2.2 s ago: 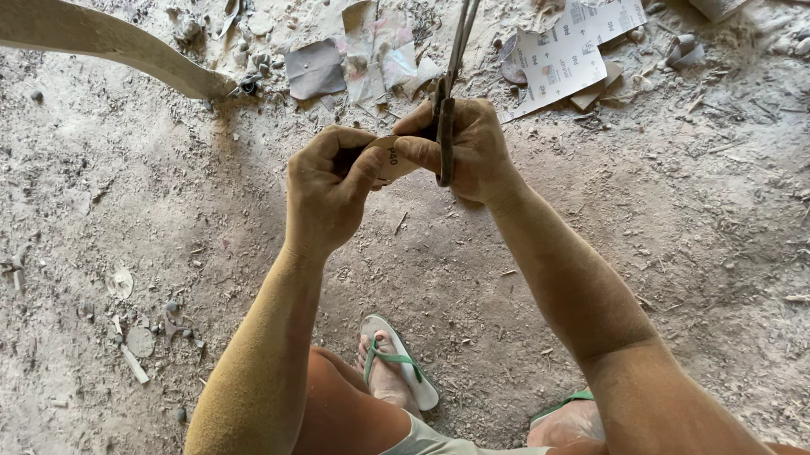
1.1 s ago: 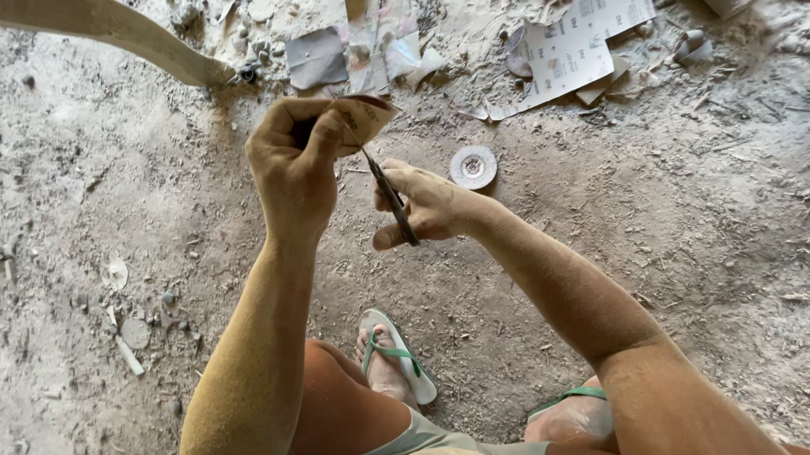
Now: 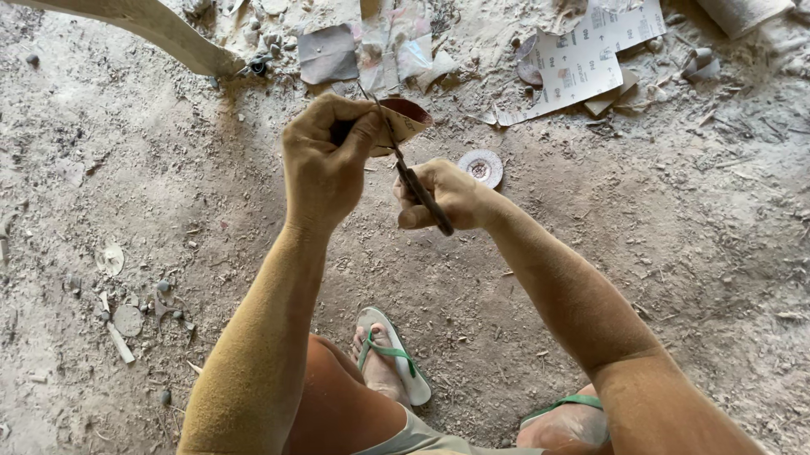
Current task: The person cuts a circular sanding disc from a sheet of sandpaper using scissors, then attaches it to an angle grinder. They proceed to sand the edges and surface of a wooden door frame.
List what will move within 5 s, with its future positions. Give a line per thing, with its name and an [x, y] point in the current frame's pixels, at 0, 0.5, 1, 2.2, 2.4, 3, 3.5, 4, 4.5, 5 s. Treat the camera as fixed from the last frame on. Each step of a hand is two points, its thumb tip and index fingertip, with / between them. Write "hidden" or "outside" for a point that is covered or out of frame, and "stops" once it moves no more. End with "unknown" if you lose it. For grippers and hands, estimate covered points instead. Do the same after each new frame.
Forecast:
metal scissors: [408, 174] [410, 163] [413, 162] [590, 63] [590, 63] [590, 63] [590, 63] hidden hidden hidden
red sandpaper disc: [397, 123] [401, 113] [390, 106] [355, 76] [337, 61] [360, 87] [421, 96] [505, 198] outside hidden
white backing disc: [480, 168] [480, 168] [480, 168] [480, 168] [480, 168] [414, 139] hidden hidden hidden hidden
left hand: [372, 115]/[376, 120] [377, 108]/[381, 108] [363, 102]/[366, 104] [332, 110]/[352, 97] [351, 112]/[336, 75] [367, 141]/[351, 71] [403, 139]/[383, 68] [539, 221]/[522, 172] unknown
right hand: [401, 223]/[423, 212] [403, 214]/[415, 207] [406, 201]/[414, 202] [565, 107]/[584, 105] [468, 157]/[494, 112] [451, 128]/[444, 123] [440, 90]/[450, 28] [516, 204]/[511, 189] outside unknown

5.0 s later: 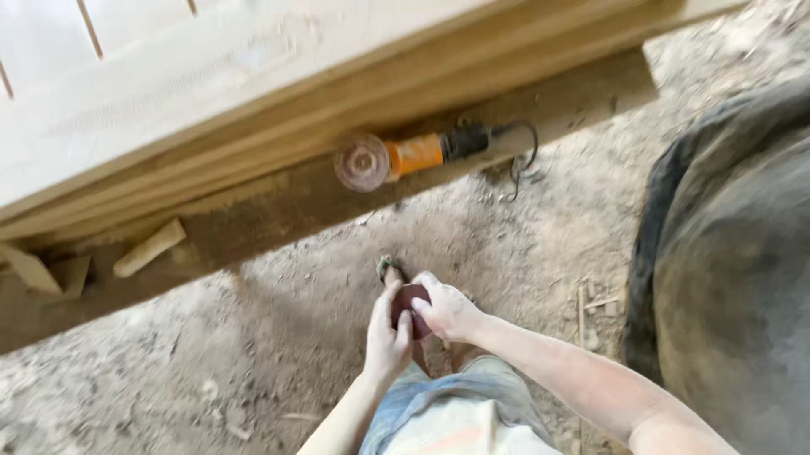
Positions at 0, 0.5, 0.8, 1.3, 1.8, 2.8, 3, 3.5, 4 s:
red sandpaper disc: [413, 310] [342, 147] [342, 145] [357, 156] [354, 159] [351, 158] [347, 155] [350, 159] [354, 162]
left hand: [402, 310]/[395, 278] [325, 160]/[315, 140] [325, 158]/[314, 141] [348, 163]/[321, 150] [344, 160]/[319, 152] [342, 163]/[321, 143] [340, 163]/[323, 143] [347, 166]/[331, 143] [346, 166]/[338, 131]
right hand: [414, 295]/[414, 281] [337, 134]/[347, 109] [346, 136]/[351, 116] [368, 152]/[367, 123] [372, 164]/[365, 141] [366, 158]/[367, 134] [358, 152]/[364, 131] [356, 162]/[360, 130] [353, 157]/[356, 131]

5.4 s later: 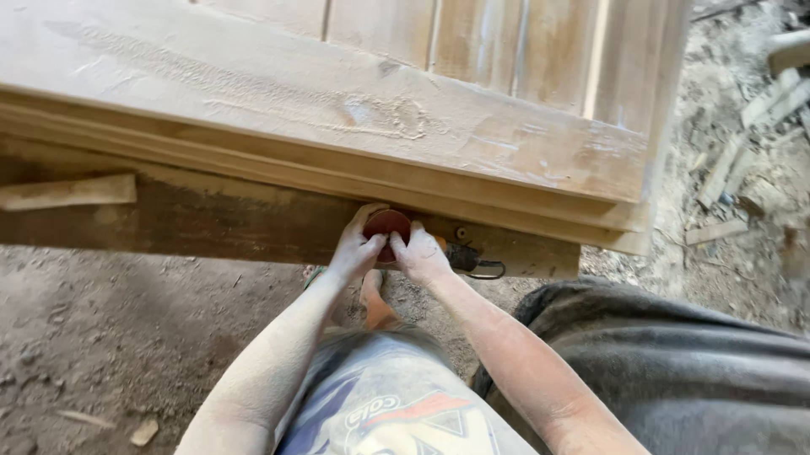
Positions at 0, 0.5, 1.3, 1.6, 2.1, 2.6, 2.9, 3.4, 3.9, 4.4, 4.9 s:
red sandpaper disc: [386, 234] [384, 234] [349, 230] [346, 234] [344, 232] [347, 235] [350, 227] [350, 229] [355, 226] [350, 236] [388, 233]
orange angle grinder: [451, 254] [417, 250] [384, 259] [382, 269] [382, 266] [384, 265] [384, 263] [385, 266] [388, 262] [386, 269] [393, 283]
metal lock nut: [462, 234] [462, 234] [456, 237] [353, 243] [337, 233] [334, 236] [330, 236] [340, 231] [344, 229] [348, 233] [385, 233]
left hand: [379, 235]/[382, 206] [375, 234]/[382, 208] [343, 231]/[338, 207] [331, 234]/[333, 211] [360, 263]/[325, 227] [370, 245]/[325, 221] [367, 243]/[328, 221] [369, 245]/[328, 220] [370, 245]/[335, 233] [366, 245]/[335, 231] [388, 246]/[363, 224]
right hand: [393, 233]/[406, 229] [436, 275]/[447, 238] [444, 236]/[449, 235] [358, 244]/[357, 237] [338, 234]/[343, 224] [331, 224]/[303, 214] [335, 246]/[328, 237] [345, 241]/[336, 226] [348, 228]/[346, 228] [346, 237]/[327, 220] [379, 232]/[382, 209]

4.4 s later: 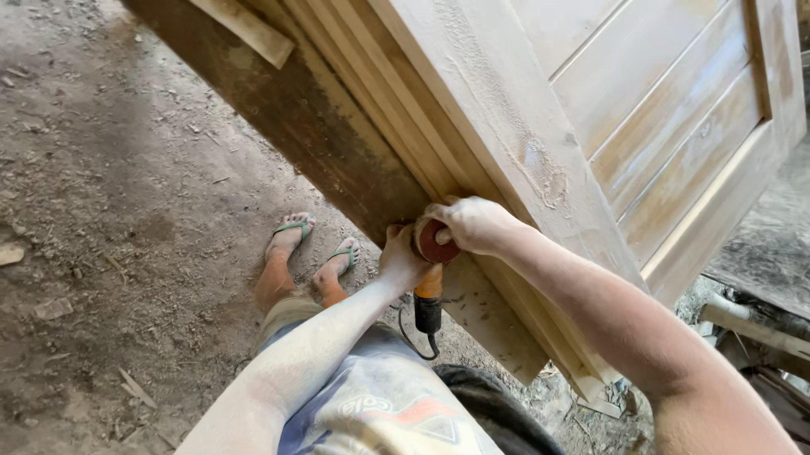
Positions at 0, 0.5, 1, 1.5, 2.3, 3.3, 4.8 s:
red sandpaper disc: [438, 239] [465, 259] [468, 268] [468, 276] [474, 292] [477, 291] [468, 306]
orange angle grinder: [429, 283] [422, 296] [414, 298] [412, 296] [409, 299] [406, 302] [403, 306]
metal lock nut: [442, 236] [466, 258] [471, 267] [474, 276] [476, 293] [469, 296] hidden
left hand: [444, 256]/[420, 224] [451, 267]/[440, 234] [450, 287]/[440, 242] [447, 291]/[445, 247] [450, 302]/[453, 254] [448, 299]/[449, 254] [450, 306]/[447, 262]
right hand: [442, 240]/[432, 213] [465, 254]/[478, 238] [473, 268]/[475, 275] [481, 283]/[491, 260] [475, 291]/[461, 297] [470, 291]/[514, 286] [492, 293]/[460, 308]

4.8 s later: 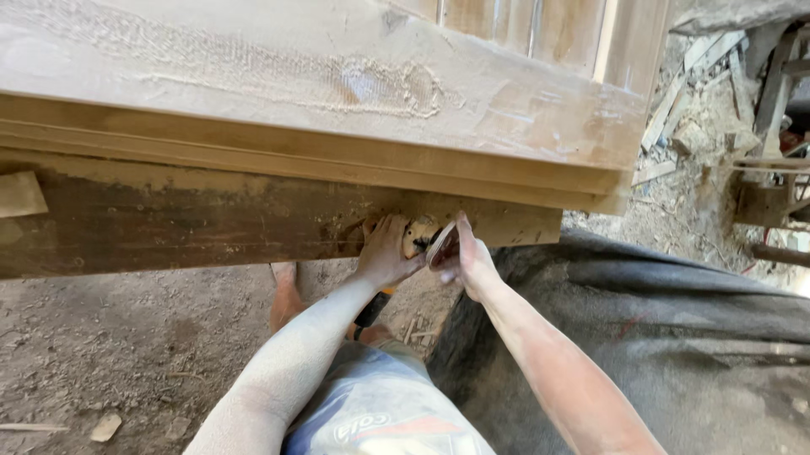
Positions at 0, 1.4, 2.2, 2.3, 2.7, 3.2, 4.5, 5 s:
red sandpaper disc: [444, 246] hidden hidden hidden hidden [435, 241] [436, 280] [435, 245]
orange angle grinder: [387, 288] [394, 285] [394, 283] [395, 287] [397, 285] [403, 283] [408, 285] [406, 254]
metal lock nut: hidden hidden hidden hidden hidden hidden [436, 279] [435, 244]
left hand: [428, 258]/[401, 217] [425, 253]/[399, 219] [423, 261]/[408, 217] [425, 259]/[405, 218] [420, 268]/[402, 228] [423, 254]/[409, 219] [398, 308]/[400, 280] [388, 278]/[389, 255]
right hand: [454, 225]/[439, 253] [420, 252]/[422, 221] [427, 251]/[423, 226] [429, 249]/[428, 219] [432, 256]/[433, 233] [430, 253]/[423, 246] [410, 282]/[405, 277] [411, 252]/[406, 242]

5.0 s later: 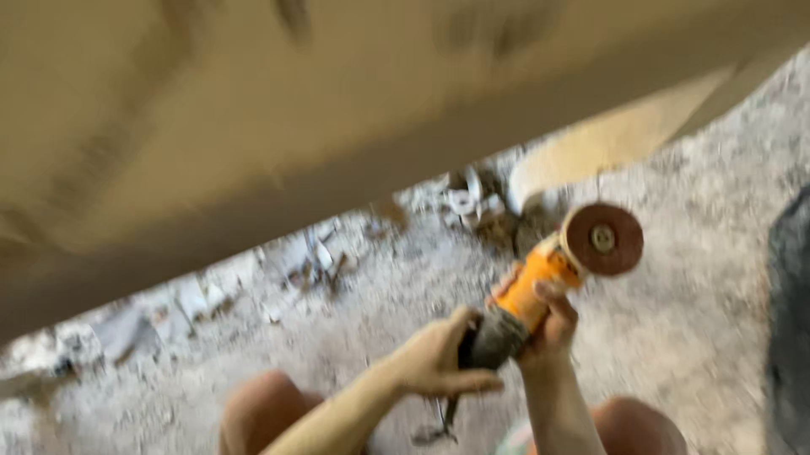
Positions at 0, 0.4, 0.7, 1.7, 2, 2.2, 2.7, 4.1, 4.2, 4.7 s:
red sandpaper disc: [602, 239] [625, 247] [605, 268] [579, 283] [566, 280] [552, 272] [494, 249] [445, 265] [442, 266] [452, 258]
orange angle grinder: [525, 297] [541, 301] [528, 325] [510, 343] [499, 343] [492, 339] [463, 328] [440, 344] [438, 344] [444, 337]
metal lock nut: [602, 238] [621, 246] [601, 267] [578, 282] [564, 279] [550, 272] [491, 248] [442, 265] [439, 266] [449, 259]
worn dusty abrasive disc: hidden hidden hidden [267, 258] [261, 252] [251, 263] [348, 230] [395, 243] [391, 246] [361, 276]
left hand: [497, 387]/[484, 317] [468, 369]/[481, 320] [456, 395]/[464, 344] [271, 263]/[263, 241] [267, 258]/[247, 247] [243, 257]/[246, 259] [328, 231]/[336, 221] [393, 245]/[387, 260] [389, 248]/[384, 264] [351, 271]/[351, 280]
right hand: [539, 287]/[517, 268] [548, 289]/[549, 274] [534, 311]/[531, 294] [516, 331]/[513, 315] [504, 331]/[503, 313] [497, 329]/[497, 310] [460, 312]/[456, 298] [426, 328]/[425, 318] [425, 330]/[424, 317] [435, 324]/[435, 309]

